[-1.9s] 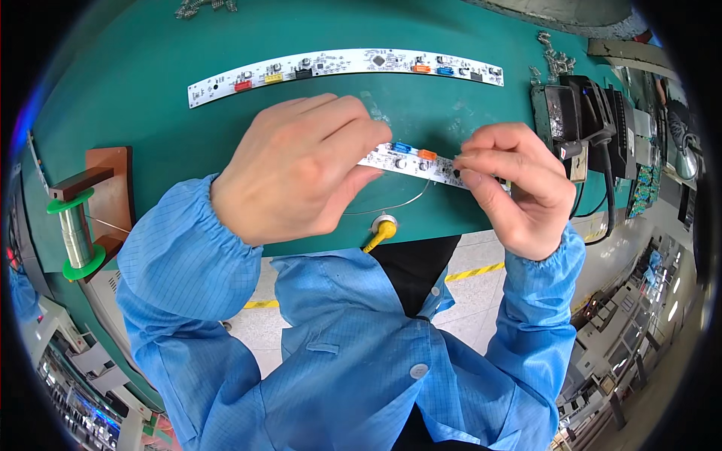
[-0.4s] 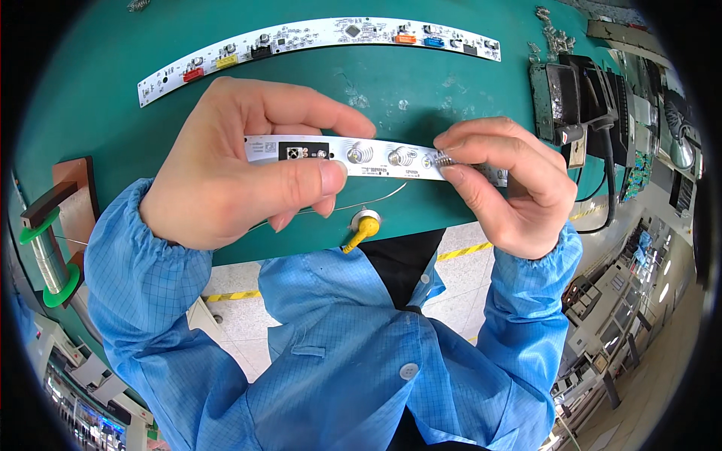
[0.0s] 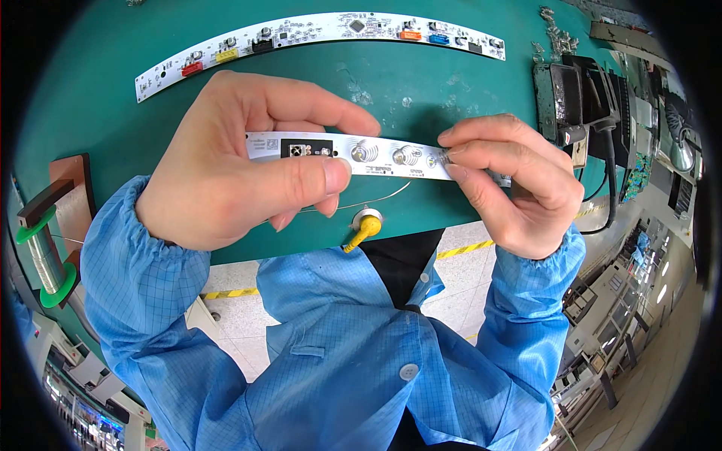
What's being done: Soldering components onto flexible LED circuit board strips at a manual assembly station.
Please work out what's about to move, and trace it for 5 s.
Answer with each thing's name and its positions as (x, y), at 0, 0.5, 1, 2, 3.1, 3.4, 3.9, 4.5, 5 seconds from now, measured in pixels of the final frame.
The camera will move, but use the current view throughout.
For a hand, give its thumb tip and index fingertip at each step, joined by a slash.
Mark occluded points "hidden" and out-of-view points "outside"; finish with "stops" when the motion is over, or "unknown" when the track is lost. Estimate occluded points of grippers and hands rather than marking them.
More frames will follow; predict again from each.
white circuit board strip: (423, 160) (419, 161) (417, 161) (412, 159) (451, 191) (453, 191) (453, 194) (451, 198) (451, 202)
small metal coil spring: (442, 159) (437, 160) (433, 158) (425, 155) hidden hidden hidden hidden hidden
left hand: (347, 176)/(361, 137) (348, 173)/(363, 138) (348, 162)/(364, 138) (333, 144)/(361, 127) (380, 206)/(414, 157) (387, 189)/(412, 163) (390, 189)/(410, 168) (389, 194)/(408, 171) (393, 197)/(406, 172)
right hand: (461, 164)/(454, 155) (455, 171)/(449, 158) (433, 181)/(441, 159) (424, 175)/(431, 153) (461, 198)/(472, 180) (459, 203)/(477, 186) (465, 213)/(477, 189) (463, 217)/(475, 193) (465, 222)/(475, 195)

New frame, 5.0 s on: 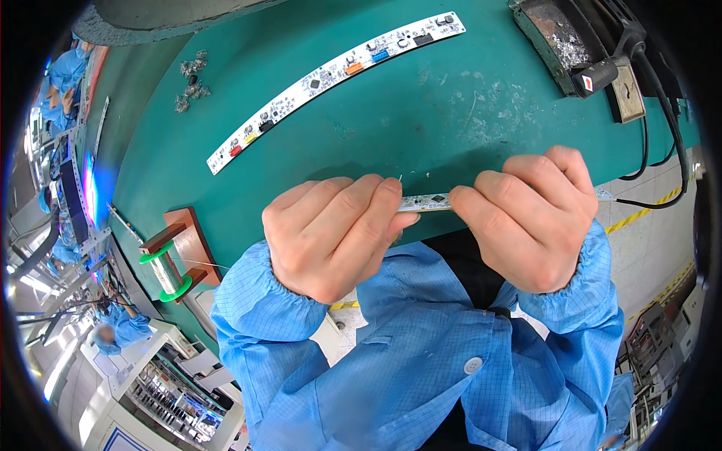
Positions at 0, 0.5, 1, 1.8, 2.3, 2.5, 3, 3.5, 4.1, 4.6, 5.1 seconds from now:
white circuit board strip: (429, 203) (429, 205) (432, 212) (431, 177) (415, 167) (408, 173) stops
soldering iron: (651, 78) (651, 78) (651, 78) (651, 78) (651, 78) (651, 78) (651, 78) (664, 97) (418, 246) stops
solder wire: (208, 264) (208, 264) (208, 264) (208, 264) (279, 268) (274, 286) (270, 270) (271, 263) (277, 257) stops
left hand: (400, 207)/(390, 185) (402, 209)/(391, 187) (398, 211)/(392, 196) (391, 218)/(373, 194) (387, 236)/(395, 224) (394, 275)/(406, 263) (384, 225)/(377, 228) (387, 209)/(381, 209) (389, 208)/(385, 205) (388, 205)/(387, 201) (391, 204)/(390, 198)

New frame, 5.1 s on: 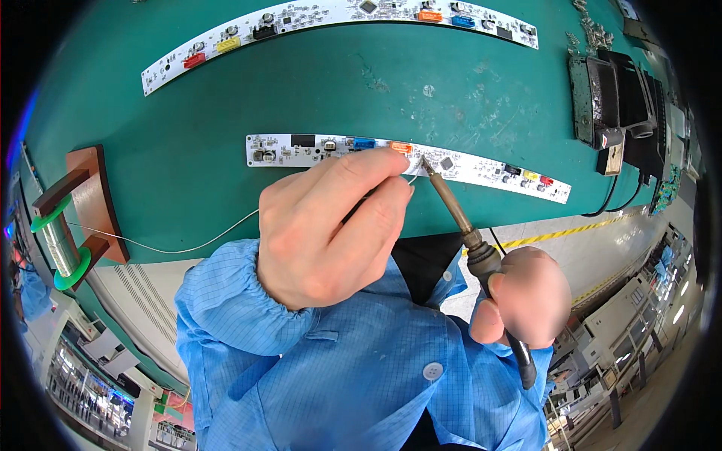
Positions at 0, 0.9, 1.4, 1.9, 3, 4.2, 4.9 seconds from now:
white circuit board strip: (426, 160) (426, 160) (430, 162) (426, 161) (450, 193) (410, 182) (411, 183)
soldering iron: (483, 259) (481, 260) (619, 237) (595, 181) (628, 233) (598, 221) (600, 220)
solder wire: (220, 236) (221, 236) (218, 239) (174, 282) (371, 206) stops
left hand: (385, 187)/(398, 182) (387, 187)/(396, 180) (384, 199)/(389, 194) (366, 197)/(377, 191) (247, 185)/(247, 175) (351, 160)/(382, 161) (347, 202)/(375, 167)
right hand: (473, 301)/(489, 281) (472, 297)/(487, 286) (592, 274)/(617, 246) (530, 188)/(581, 172) (535, 202)/(605, 231) (514, 204)/(575, 226) (514, 203)/(583, 222)

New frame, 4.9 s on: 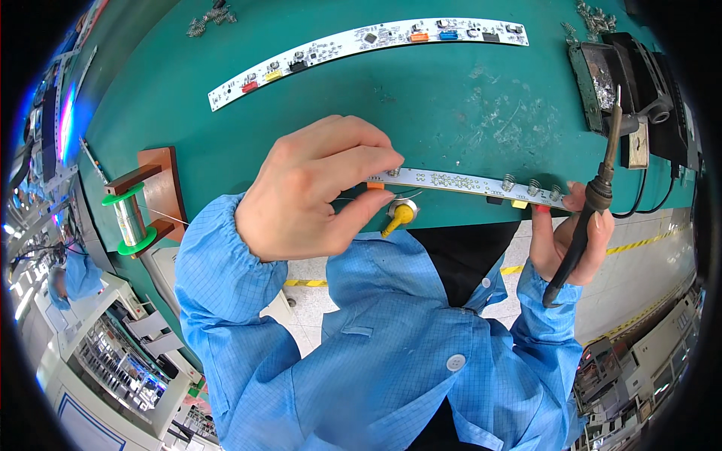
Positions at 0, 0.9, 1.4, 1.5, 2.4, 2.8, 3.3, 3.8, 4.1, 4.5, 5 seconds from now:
white circuit board strip: (429, 179) (436, 151) (436, 152) (435, 153) (435, 154) (446, 175) (473, 223) (461, 229) (453, 220) (457, 210) (434, 202)
soldering iron: (598, 197) (490, 247) (490, 244) (489, 243) (498, 249) (641, 243) (667, 228) (668, 242) (656, 234) (652, 229) (628, 171)
left hand: (374, 195)/(393, 165) (409, 174)/(414, 163) (408, 174)/(416, 158) (408, 174)/(416, 158) (391, 177)/(417, 147) (379, 196)/(418, 163) (378, 215)/(430, 212) (371, 219)/(414, 210) (351, 226)/(395, 182) (343, 213)/(359, 168) (331, 206)/(342, 170)
right hand: (540, 203)/(596, 211) (480, 293)/(499, 269) (480, 285)/(498, 264) (479, 285)/(497, 263) (485, 296)/(509, 268) (591, 287)/(637, 274) (628, 243)/(668, 245) (625, 261)/(667, 266) (607, 253)/(660, 255) (600, 252)/(655, 244) (625, 210)/(629, 169)

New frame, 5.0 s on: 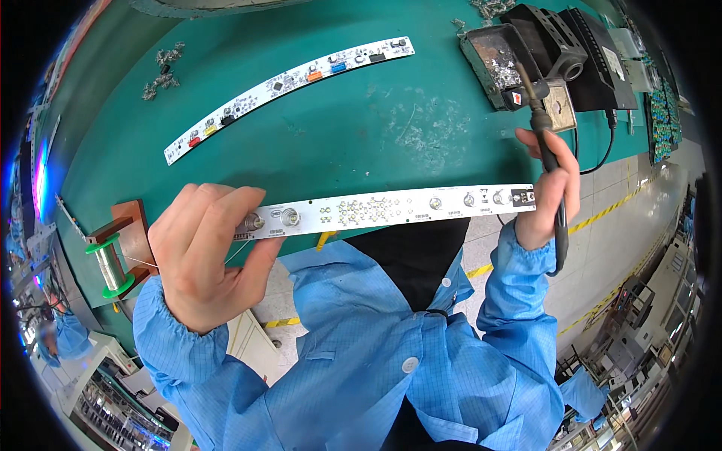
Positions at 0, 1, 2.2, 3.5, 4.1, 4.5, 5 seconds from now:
white circuit board strip: (341, 212) (144, 242) (264, 268) hidden hidden hidden hidden
soldering iron: (544, 133) (507, 215) (503, 221) (483, 134) (495, 143) (500, 141) (505, 148)
left hand: (262, 233)/(258, 201) (257, 266)/(241, 214) (381, 292)/(368, 223) (413, 238)/(412, 224) (472, 200)/(469, 179) (464, 229)/(467, 217) (301, 373)/(318, 355)
right hand: (548, 170)/(546, 131) (425, 297)/(515, 258) (458, 230)/(501, 256) (452, 162)/(482, 131) (465, 161)/(495, 132) (471, 154)/(500, 124) (480, 149)/(505, 120)

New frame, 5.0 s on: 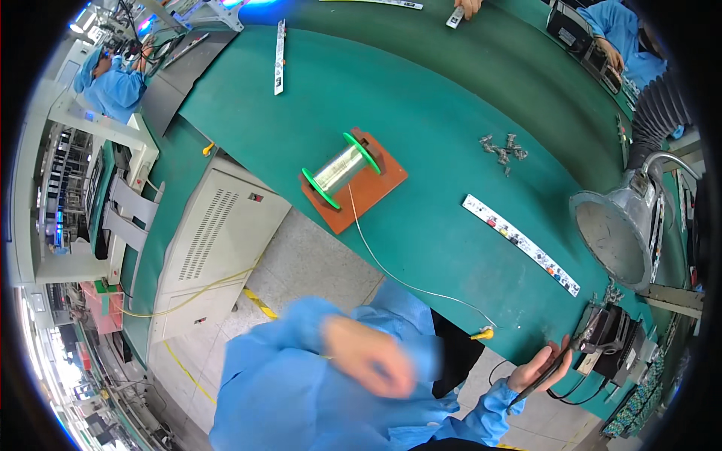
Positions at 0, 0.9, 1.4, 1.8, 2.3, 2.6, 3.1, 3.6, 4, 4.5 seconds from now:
white circuit board strip with green sticker: (280, 58) (267, 66) (417, 230) (500, 305) (504, 294) (500, 295) (517, 300) (522, 310) (526, 318) (527, 313)
soldering iron: (558, 361) (560, 352) (556, 362) (554, 361) (570, 348) (573, 368) (564, 344) (561, 357) (563, 362) (570, 348)
left hand: (384, 388)/(400, 385) (248, 85)/(248, 88) (387, 265)/(397, 252) (494, 378)/(503, 371) (430, 232)/(458, 216) (424, 235)/(452, 222) (434, 240)/(456, 232) (428, 247)/(446, 246) (430, 253)/(450, 251) (443, 247)/(454, 234)
right hand: (549, 352)/(569, 349) (535, 349)/(562, 351) (530, 372)/(553, 365) (522, 366)/(549, 366) (547, 356)/(567, 349) (559, 375)/(570, 365) (533, 346)/(560, 339) (539, 357)/(558, 351) (537, 359)/(560, 358) (546, 349)/(568, 347)

